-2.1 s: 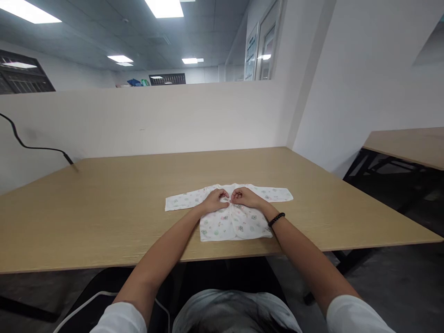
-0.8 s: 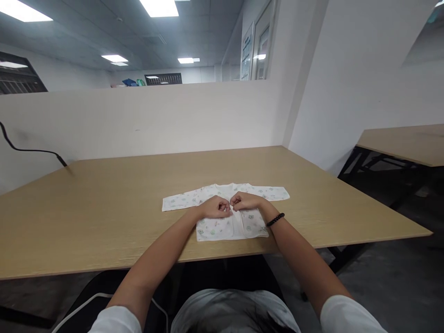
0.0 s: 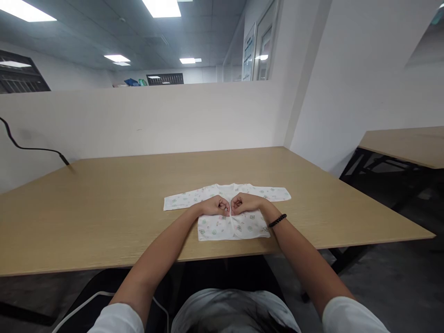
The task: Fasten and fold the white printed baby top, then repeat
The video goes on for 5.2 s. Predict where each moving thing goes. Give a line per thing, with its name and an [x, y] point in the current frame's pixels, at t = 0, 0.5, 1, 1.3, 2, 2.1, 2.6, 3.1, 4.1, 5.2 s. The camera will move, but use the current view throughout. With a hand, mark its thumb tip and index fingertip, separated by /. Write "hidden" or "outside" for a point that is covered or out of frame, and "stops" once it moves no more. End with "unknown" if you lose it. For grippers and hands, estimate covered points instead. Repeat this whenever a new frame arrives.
left hand: [232, 218]/[227, 216] [232, 217]/[227, 215] [232, 216]/[227, 214] [231, 211]/[226, 214] [229, 214]/[227, 213] [229, 214]/[227, 214] [228, 204]/[228, 203] [229, 203]/[230, 194] [225, 202]/[226, 191] [180, 199]/[177, 197]
right hand: [235, 215]/[235, 215] [236, 214]/[234, 214] [235, 213]/[233, 214] [236, 212]/[233, 213] [236, 212]/[234, 214] [236, 212]/[234, 214] [234, 217]/[238, 213] [241, 230]/[236, 215] [225, 263]/[224, 230] [264, 190]/[264, 190]

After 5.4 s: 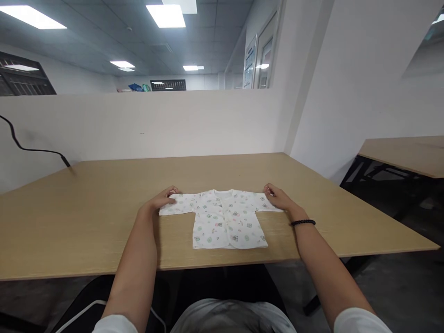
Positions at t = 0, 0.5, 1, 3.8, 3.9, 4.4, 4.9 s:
white printed baby top: [227, 217] [228, 219] [228, 219] [224, 204] [224, 204] [227, 204] [222, 204]
left hand: [177, 203]/[178, 196] [202, 202]/[200, 199] [201, 203]/[202, 203] [187, 202]/[182, 202] [183, 202]/[178, 202] [179, 198]/[180, 194] [183, 191]/[185, 183]
right hand: [267, 195]/[264, 195] [251, 198]/[249, 196] [256, 199]/[249, 200] unknown

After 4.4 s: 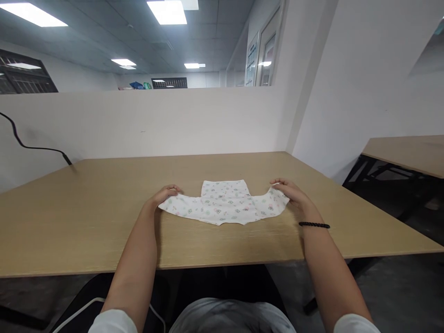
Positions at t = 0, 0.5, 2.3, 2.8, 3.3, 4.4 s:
left hand: [178, 197]/[179, 193] [182, 191]/[184, 183] [182, 189]/[183, 183] [191, 181]/[191, 178] [210, 191]/[213, 188] [218, 211]/[221, 198]
right hand: [272, 189]/[270, 186] [230, 195]/[227, 188] [243, 216]/[233, 210] [214, 209]/[219, 209] unknown

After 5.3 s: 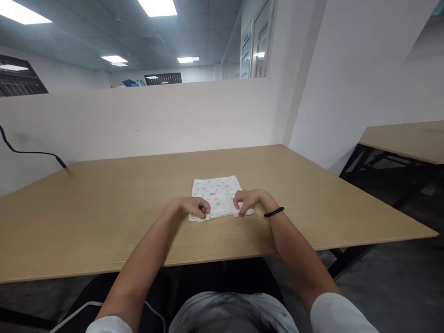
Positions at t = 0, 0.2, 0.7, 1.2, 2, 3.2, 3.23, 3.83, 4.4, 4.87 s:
white printed baby top: [219, 198] [219, 195] [219, 191] [218, 190] [219, 188] [221, 194] stops
left hand: [204, 220]/[204, 218] [204, 208]/[204, 209] [200, 212]/[206, 197] [201, 196]/[205, 197] [201, 195]/[203, 191] [211, 192]/[208, 181] [213, 194]/[210, 182] [216, 198]/[212, 187] [220, 201]/[218, 191] [220, 200]/[216, 189]
right hand: [243, 219]/[239, 210] [238, 207]/[239, 206] [236, 186]/[234, 189] [247, 213]/[233, 197] [239, 180]/[235, 182] [233, 185]/[236, 175] [231, 185]/[234, 175] [224, 190]/[228, 180] [219, 194]/[219, 184] [220, 194]/[220, 186]

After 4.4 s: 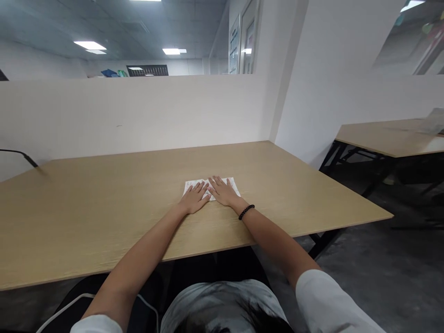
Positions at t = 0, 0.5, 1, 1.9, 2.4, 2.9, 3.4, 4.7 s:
left hand: [210, 196]/[208, 187] [209, 196]/[206, 185] [200, 191]/[195, 184] [190, 180]/[189, 181] [189, 185]/[188, 185] [184, 182]/[183, 181] [187, 180]/[193, 186] [202, 190]/[203, 178]
right hand: [208, 189]/[208, 180] [210, 190]/[209, 182] [225, 184]/[228, 177] [225, 177]/[226, 176] [228, 177]/[229, 179] [231, 175]/[231, 176] [225, 176]/[220, 188] [217, 185]/[217, 176]

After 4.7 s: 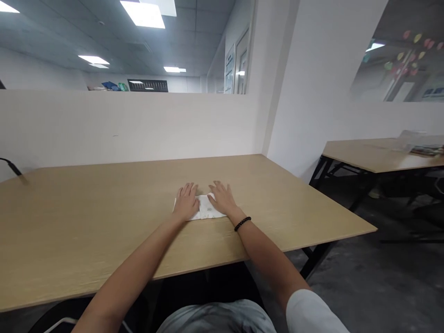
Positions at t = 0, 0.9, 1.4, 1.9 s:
white printed baby top: [205, 206] [205, 233] [205, 288] [217, 322]
left hand: [195, 202]/[197, 189] [203, 273]/[199, 232] [183, 323]/[210, 296] [206, 304]/[212, 307]
right hand: [210, 197]/[210, 188] [216, 254]/[216, 226] [252, 315]/[221, 284] [232, 316]/[221, 312]

